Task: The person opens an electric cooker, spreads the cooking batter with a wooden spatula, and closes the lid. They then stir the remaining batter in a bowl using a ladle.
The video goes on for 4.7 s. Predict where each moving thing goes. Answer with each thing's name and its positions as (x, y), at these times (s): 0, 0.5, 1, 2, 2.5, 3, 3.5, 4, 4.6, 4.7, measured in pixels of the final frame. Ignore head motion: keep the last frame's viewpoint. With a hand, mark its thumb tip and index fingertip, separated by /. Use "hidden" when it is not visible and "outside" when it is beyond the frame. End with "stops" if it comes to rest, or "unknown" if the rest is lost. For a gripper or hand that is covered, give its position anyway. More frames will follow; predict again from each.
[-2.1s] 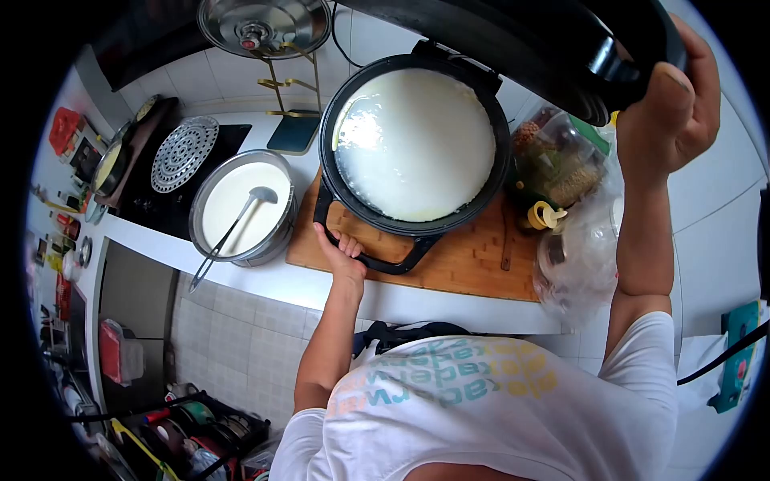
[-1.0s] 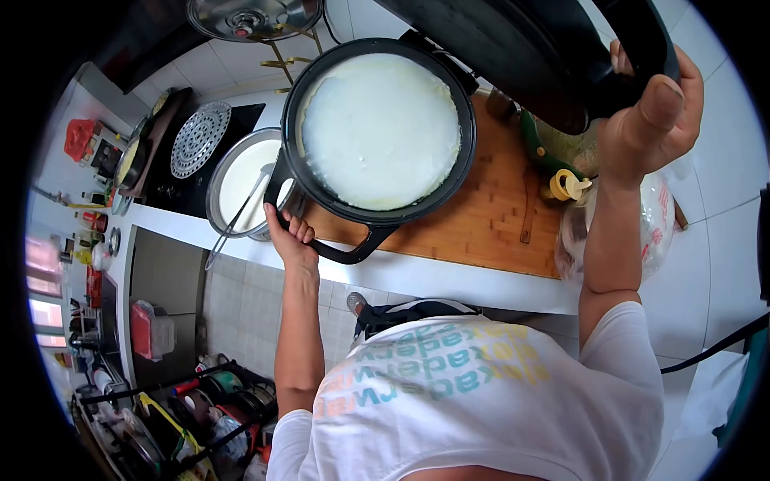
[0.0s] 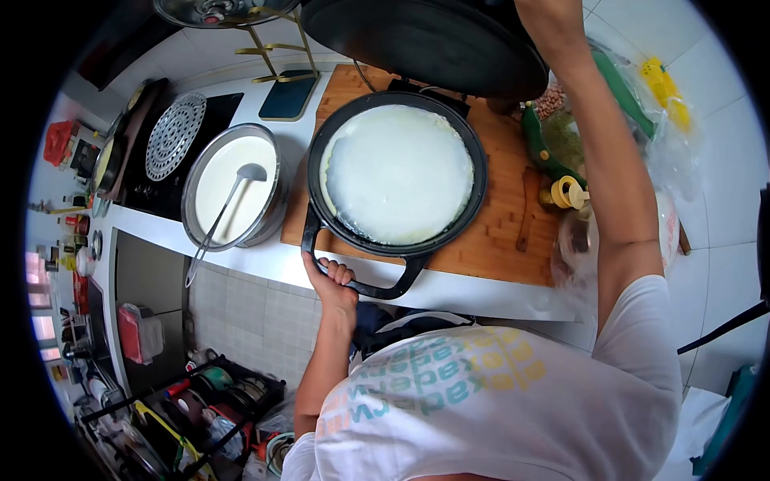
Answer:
long metal ladle: (224, 210) (224, 210) (224, 210) (224, 210) (227, 219) (279, 161) (265, 153) (276, 147) (301, 140) (305, 141)

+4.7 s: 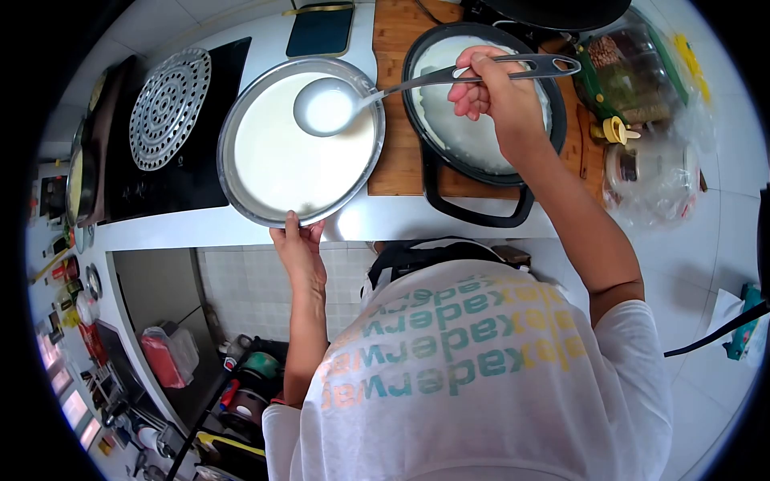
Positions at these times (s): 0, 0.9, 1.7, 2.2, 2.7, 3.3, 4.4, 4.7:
long metal ladle: (427, 78) (507, 63) (544, 130) (541, 117) (534, 91) (358, 139) (366, 145) (366, 145)
left hand: (291, 212)/(289, 210) (290, 213)/(290, 212) (290, 214)/(289, 208) (290, 213)/(290, 210) (289, 214)/(291, 214) (285, 215)/(293, 217) (439, 199)/(462, 211) (451, 195)/(470, 207)
right hand: (477, 56)/(459, 66) (588, 68)/(567, 66) (568, 167)/(567, 160) (561, 162)/(561, 147) (584, 106)/(572, 102) (383, 145)/(380, 153) unknown

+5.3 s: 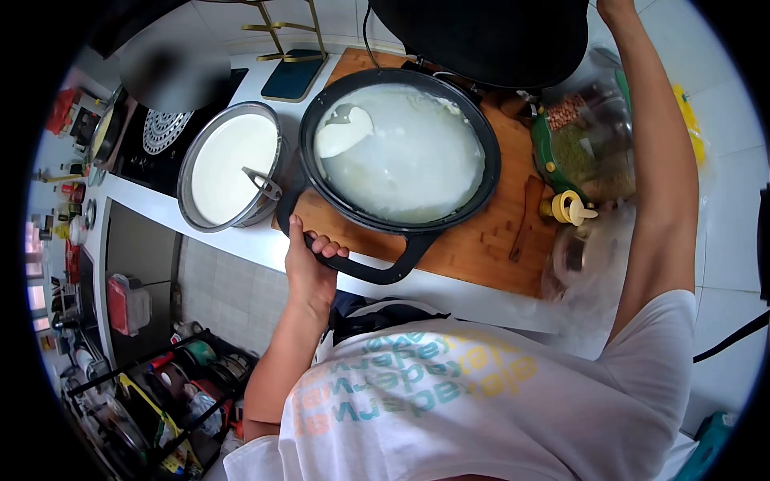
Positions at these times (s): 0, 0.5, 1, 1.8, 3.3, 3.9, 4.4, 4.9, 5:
black electric griddle cooker with hinged lid: (399, 150) (405, 157) (405, 151) (408, 156) (376, 153) (370, 162) (379, 161) stops
left hand: (291, 215)/(309, 234) (271, 185)/(282, 209) (265, 166)/(274, 187) (277, 182)/(279, 196) (239, 233)/(245, 242) (225, 238)/(231, 249) (230, 232)/(238, 248) (233, 233)/(235, 241) (232, 233)/(233, 241)

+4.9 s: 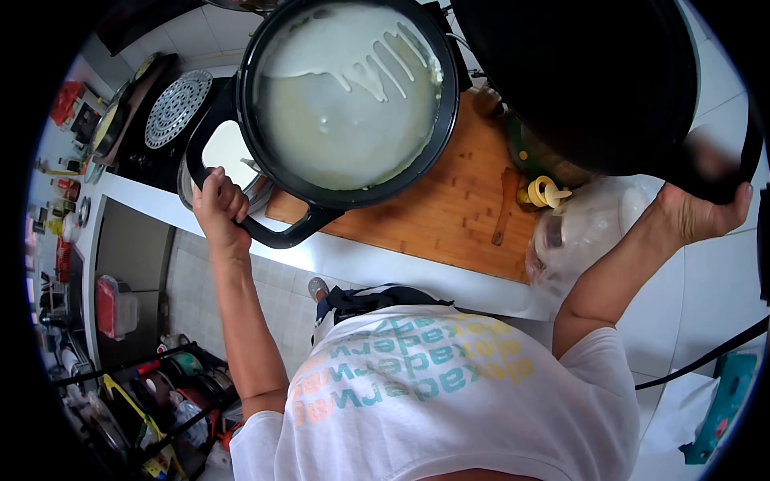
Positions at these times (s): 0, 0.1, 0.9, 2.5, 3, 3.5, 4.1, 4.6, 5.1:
black electric griddle cooker with hinged lid: (348, 97) (345, 97) (362, 135) hidden (378, 161) stops
wooden spatula: (504, 206) (504, 206) (504, 206) (504, 206) (504, 206) (468, 206) (359, 200) (368, 191) (400, 168)
left hand: (219, 170)/(219, 178) (218, 171)/(217, 180) (277, 200)/(278, 208) unknown
right hand: (744, 184)/(732, 155) (750, 186)/(737, 156) outside unknown

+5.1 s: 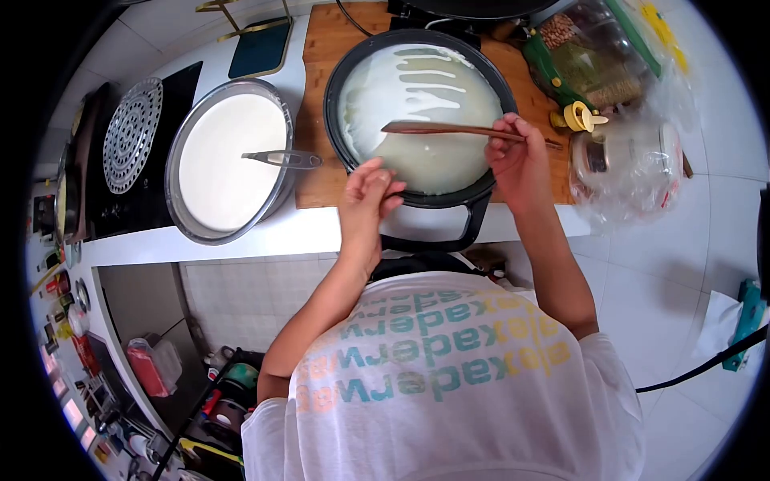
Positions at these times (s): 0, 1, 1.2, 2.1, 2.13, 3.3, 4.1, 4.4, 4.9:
wooden spatula: (467, 130) (510, 123) (435, 99) (433, 54) (440, 53) (513, 91) (532, 138) (465, 97) (452, 134)
left hand: (379, 173)/(382, 162) (358, 194)/(350, 185) (358, 197)/(349, 185) (359, 197)/(351, 188) stops
right hand: (523, 119)/(510, 123) (545, 128)/(536, 123) (471, 90)/(462, 88) (463, 45)/(455, 46) (471, 46)/(463, 47) (540, 98)/(535, 96) (561, 153)/(556, 147) (507, 107)/(496, 100) (501, 142)/(487, 136)

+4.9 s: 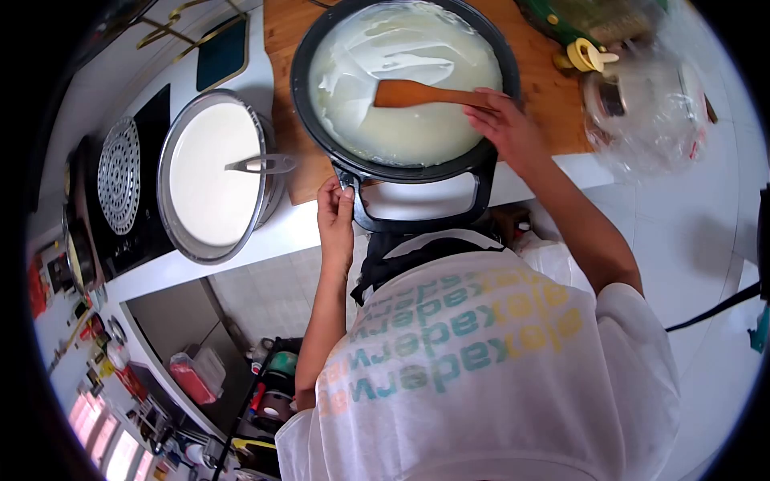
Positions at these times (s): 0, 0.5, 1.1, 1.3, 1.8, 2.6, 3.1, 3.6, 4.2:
wooden spatula: (440, 95) (407, 85) (386, 71) (409, 35) (452, 60) (497, 106) (441, 105) (409, 99) (421, 79)
right hand: (497, 97)/(480, 91) (458, 77)/(444, 74) (426, 46)/(415, 49) (449, 17)/(434, 20) (504, 55)/(489, 53) (549, 109)/(533, 103) (489, 107)/(475, 97) (458, 86)/(443, 84) (468, 54)/(455, 58)

